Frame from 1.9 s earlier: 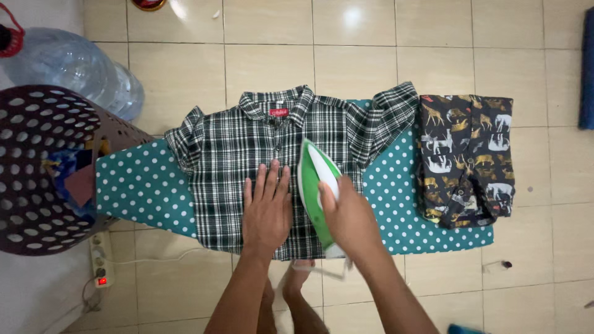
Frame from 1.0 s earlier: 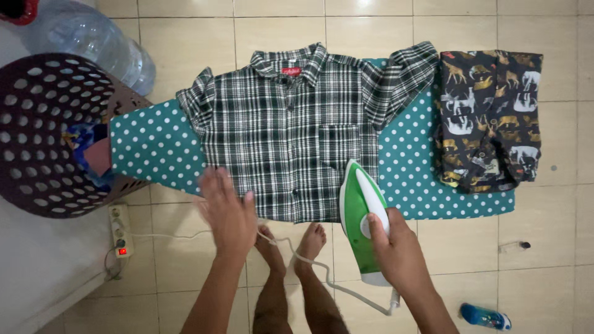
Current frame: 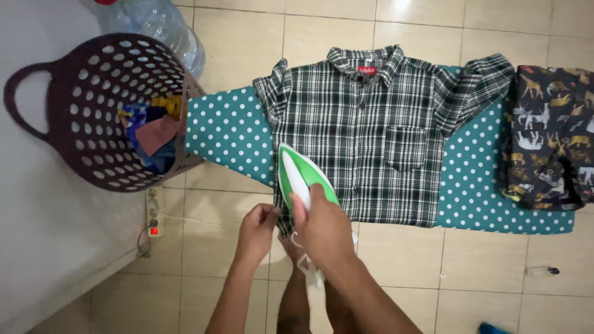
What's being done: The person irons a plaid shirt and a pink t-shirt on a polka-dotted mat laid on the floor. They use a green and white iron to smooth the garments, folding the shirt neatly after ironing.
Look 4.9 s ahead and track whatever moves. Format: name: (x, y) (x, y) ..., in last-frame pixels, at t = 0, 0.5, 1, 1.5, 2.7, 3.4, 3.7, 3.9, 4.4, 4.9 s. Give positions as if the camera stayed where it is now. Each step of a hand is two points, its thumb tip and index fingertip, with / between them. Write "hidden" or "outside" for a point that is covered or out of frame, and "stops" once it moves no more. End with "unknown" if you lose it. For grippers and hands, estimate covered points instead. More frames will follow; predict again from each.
green and white iron: (305, 190) (324, 175) (232, 161) (208, 128) (202, 119) stops
black and white plaid shirt: (358, 144) (359, 142) (362, 135) (362, 135) (369, 133) (374, 127) stops
left hand: (277, 209)/(280, 212) (275, 206)/(273, 210) (241, 191)/(239, 189) (223, 172)/(202, 166) (287, 82)/(275, 85) (296, 103)/(278, 98) (303, 160)/(278, 147) (297, 175)/(276, 161) (351, 215)/(351, 200) (352, 214)/(354, 205)
right hand: (298, 195)/(313, 192) (328, 169)/(340, 179) (244, 214)/(248, 195) (430, 148)/(435, 149) (442, 77)/(455, 68) (439, 108)/(465, 95) (411, 169)/(439, 150) (381, 198)/(394, 182) (367, 205)/(370, 195) (364, 213)/(365, 202)

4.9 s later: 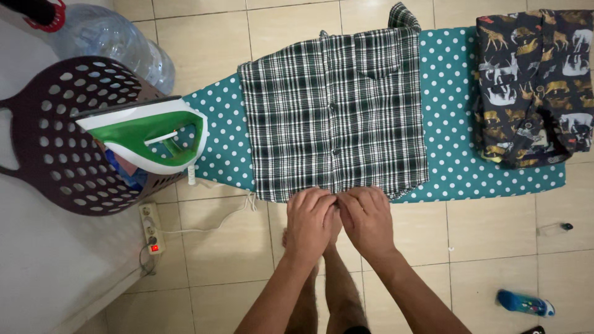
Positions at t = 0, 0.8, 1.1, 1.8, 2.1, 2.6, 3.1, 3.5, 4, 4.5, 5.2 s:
green and white iron: (148, 135) (148, 135) (144, 139) (279, 153) (287, 130) (264, 170) (361, 208) (372, 168) (414, 151) (391, 188) (370, 194)
left hand: (332, 207)/(333, 197) (220, 194)/(199, 189) (185, 157)/(165, 157) (253, 159)/(254, 171) (260, 179)/(249, 178) (226, 166)/(231, 169) (313, 165)/(309, 165) (333, 185)/(325, 179) (334, 186)/(326, 182) (333, 184)/(325, 179) (260, 196)/(247, 195)
right hand: (343, 204)/(341, 193) (336, 205)/(341, 192) (331, 196)/(334, 186) (285, 194)/(292, 175) (293, 129)/(302, 143) (261, 180)/(273, 185) (374, 227)/(369, 230) (374, 184)/(373, 188) (416, 160)/(416, 174) (394, 207)/(391, 210) (373, 217)/(382, 211)

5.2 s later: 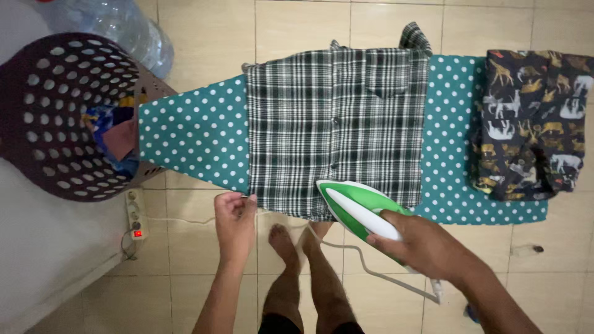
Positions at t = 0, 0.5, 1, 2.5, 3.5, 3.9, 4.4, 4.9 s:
green and white iron: (367, 215) (294, 200) (279, 143) (405, 181) (396, 204) (374, 212) (414, 211) (315, 197)
left hand: (254, 198)/(241, 195) (247, 205)/(240, 202) (255, 183)/(255, 171) (337, 168)/(333, 132) (334, 176)/(327, 140) (331, 184)/(322, 147) (306, 205)/(296, 171) (248, 198)/(245, 183)
right hand: (366, 236)/(374, 228) (286, 220)/(305, 216) (270, 143)/(293, 150) (408, 180)/(406, 193) (399, 206)/(396, 217) (375, 214)/(371, 216) (424, 214)/(418, 222) (314, 204)/(328, 203)

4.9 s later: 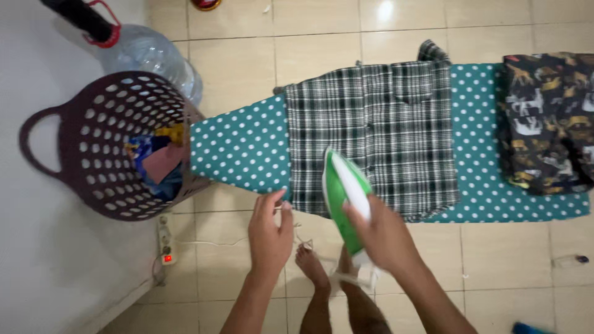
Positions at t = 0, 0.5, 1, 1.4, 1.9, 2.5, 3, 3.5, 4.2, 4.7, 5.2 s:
green and white iron: (348, 202) (322, 171) (372, 241) (416, 191) (448, 162) (400, 252) (244, 152) (211, 136) (220, 140) stops
black and white plaid shirt: (370, 141) (370, 141) (370, 141) (370, 141) (370, 141) (370, 141) (370, 141) (363, 146) outside (395, 141) (362, 166)
left hand: (287, 205)/(283, 191) (272, 197)/(272, 188) (318, 186)/(315, 177) (330, 192)/(320, 177) (330, 194)/(320, 178) (333, 199)/(325, 196) (261, 177)/(252, 174) (234, 166)/(213, 164) outside (357, 225)/(363, 204) (350, 269)/(329, 239)
right hand: (349, 208)/(360, 209) (315, 171)/(325, 178) (373, 257)/(370, 240) (410, 191)/(412, 197) (447, 156)/(447, 169) (393, 265)/(397, 254) (309, 169)/(311, 171) (297, 180)/(303, 177) outside (502, 185)/(483, 187) (440, 217)/(446, 221)

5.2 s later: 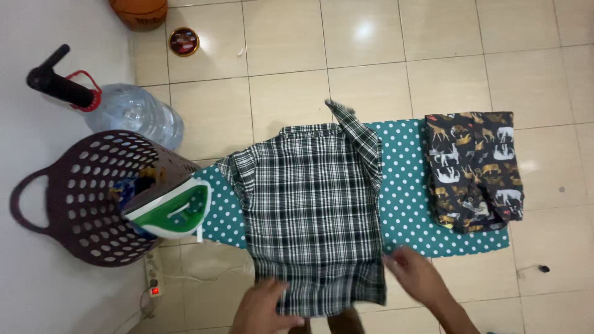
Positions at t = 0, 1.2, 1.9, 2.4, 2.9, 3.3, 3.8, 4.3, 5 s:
green and white iron: (172, 209) (172, 209) (172, 209) (229, 203) (259, 238) (267, 235) (272, 189) (327, 215) (350, 184)
black and white plaid shirt: (314, 213) (307, 193) stops
left hand: (299, 317)/(284, 284) (280, 198)/(259, 174) (235, 290)/(223, 268) (204, 234)/(205, 230) (239, 218)/(241, 216) (247, 226)/(241, 227) (247, 228)/(240, 230) (273, 220)/(267, 206) (303, 202)/(290, 175)
right hand: (385, 260)/(393, 262) (340, 192)/(346, 161) (186, 247)/(199, 214) (243, 228)/(249, 217) (259, 248)/(270, 240) (269, 243)/(282, 242) (272, 186)/(289, 186) (332, 218)/(343, 227) (354, 185)/(363, 193)

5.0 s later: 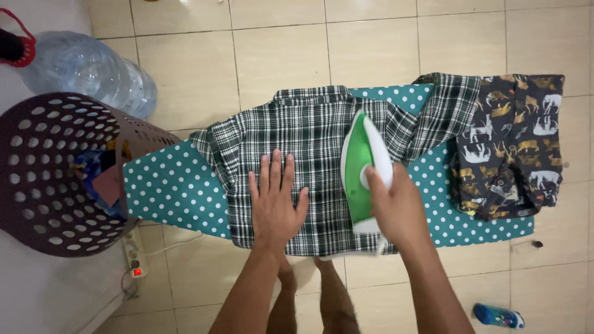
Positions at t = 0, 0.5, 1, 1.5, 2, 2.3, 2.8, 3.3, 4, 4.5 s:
green and white iron: (367, 172) (365, 204) (384, 263) (300, 275) (298, 266) (375, 264) (273, 203) (372, 236) (169, 260) (126, 211)
left hand: (304, 190)/(288, 157) (301, 190)/(285, 156) (294, 193)/(281, 161) (233, 242)/(229, 235) (238, 235)/(240, 221) (240, 238)/(243, 222) (239, 241)/(242, 226) (236, 240)/(239, 227) (200, 265)/(197, 259) (171, 229)/(159, 216)
right hand: (369, 171)/(379, 180) (369, 208)/(374, 217) (392, 258)/(395, 263) (314, 273)/(322, 255) (316, 262)/(329, 252) (393, 258)/(395, 263) (280, 188)/(302, 181) (384, 226)/(389, 237) (195, 295)/(202, 267) (382, 164)/(407, 163)

